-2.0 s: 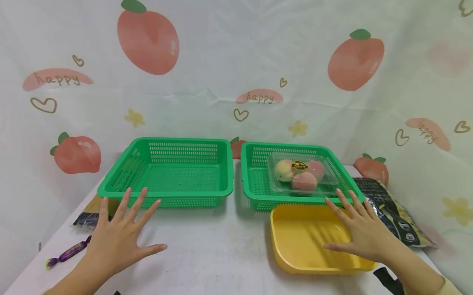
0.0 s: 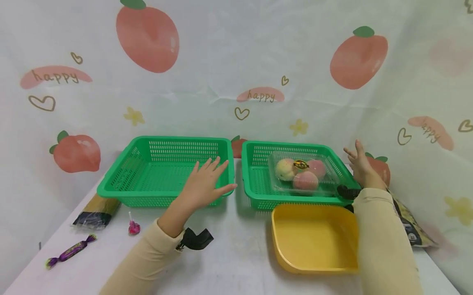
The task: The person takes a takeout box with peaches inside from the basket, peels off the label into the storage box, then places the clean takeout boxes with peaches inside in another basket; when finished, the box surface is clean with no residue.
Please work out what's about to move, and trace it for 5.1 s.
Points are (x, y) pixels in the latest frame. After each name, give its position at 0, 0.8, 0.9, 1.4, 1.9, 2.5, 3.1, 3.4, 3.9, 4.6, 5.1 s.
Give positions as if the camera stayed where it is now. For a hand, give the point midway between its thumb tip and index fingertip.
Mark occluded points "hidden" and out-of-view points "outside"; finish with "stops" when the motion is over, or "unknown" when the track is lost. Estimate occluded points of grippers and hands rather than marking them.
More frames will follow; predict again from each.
left hand: (230, 174) (244, 165) (246, 164) (269, 160) (273, 158) (266, 161) (273, 167) stops
right hand: (349, 145) (337, 163) stops

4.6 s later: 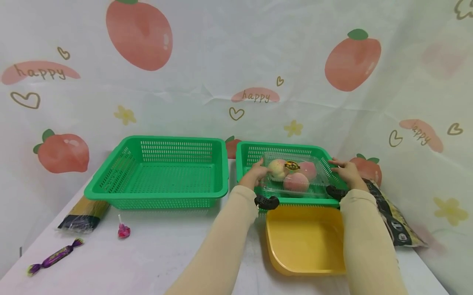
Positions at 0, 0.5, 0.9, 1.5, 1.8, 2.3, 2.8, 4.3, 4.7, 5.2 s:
clear plastic box of peaches: (293, 174) (293, 174) (293, 174) (290, 169) (290, 166) (287, 160) (286, 154) (256, 190) (245, 220) (227, 238)
black and gold label sticker: (292, 166) (292, 165) (292, 166) (288, 161) (286, 157) (282, 151) (279, 144) (246, 177) (236, 204) (218, 222)
left hand: (265, 163) (268, 165) (267, 165) (263, 159) (260, 155) (255, 151) (249, 149) (203, 182) (191, 208) (172, 230)

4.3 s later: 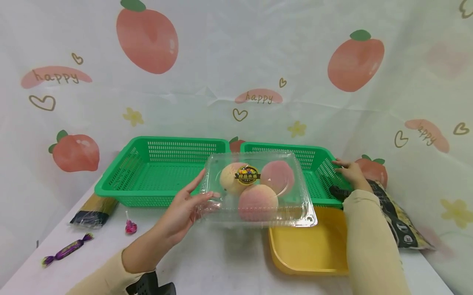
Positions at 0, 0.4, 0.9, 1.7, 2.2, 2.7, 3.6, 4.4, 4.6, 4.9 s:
clear plastic box of peaches: (257, 188) (246, 218) (229, 235) (224, 246) stops
black and gold label sticker: (248, 175) (237, 201) (220, 219) (219, 231) stops
left hand: (206, 180) (194, 205) (175, 226) (177, 236) (175, 236) (187, 227) (198, 223) stops
right hand: (334, 165) (334, 165) (333, 165) (334, 165) (333, 165) (332, 162) (304, 155) (253, 176) (238, 192) (222, 211)

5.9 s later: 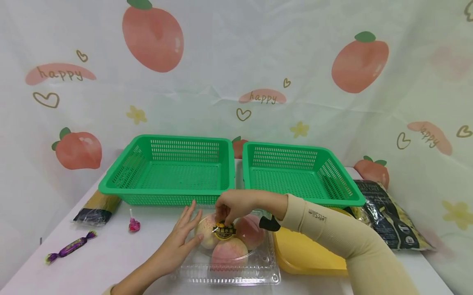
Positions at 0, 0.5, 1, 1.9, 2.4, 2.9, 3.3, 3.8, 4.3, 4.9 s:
black and gold label sticker: (224, 230) (224, 230) (224, 229) (224, 229) (224, 229) (224, 229) (226, 229) (233, 223) (247, 228) (275, 219)
right hand: (220, 226) (222, 224) (222, 225) (227, 226) (227, 224) (228, 224) (230, 225) (238, 220) (253, 224) (277, 214)

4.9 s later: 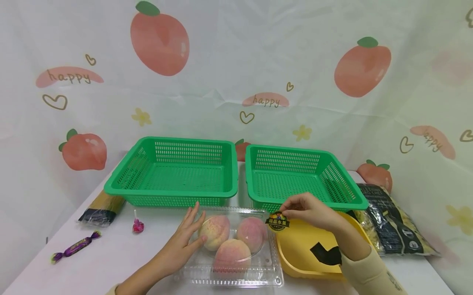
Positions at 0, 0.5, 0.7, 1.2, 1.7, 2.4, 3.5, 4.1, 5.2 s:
black and gold label sticker: (278, 221) (302, 225) (306, 229) (308, 235) (308, 239) stops
right hand: (280, 216) (299, 216) (302, 220) (306, 227) (308, 232) (311, 229) (285, 184) (257, 159) (229, 143)

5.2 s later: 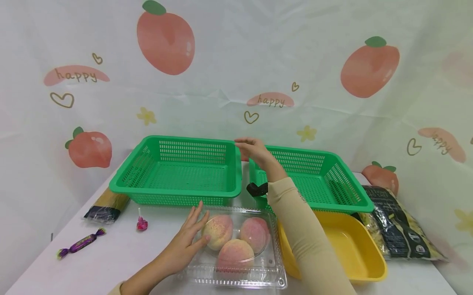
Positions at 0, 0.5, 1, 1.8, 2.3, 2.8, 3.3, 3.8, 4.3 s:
clear plastic box of peaches: (236, 247) (236, 247) (236, 247) (236, 247) (236, 247) (235, 247) (232, 251) (213, 256) (197, 255)
left hand: (208, 224) (208, 224) (207, 224) (207, 223) (194, 227) (192, 232) (187, 241) (161, 253) (133, 262)
right hand: (233, 143) (230, 141) (229, 148) (231, 153) stops

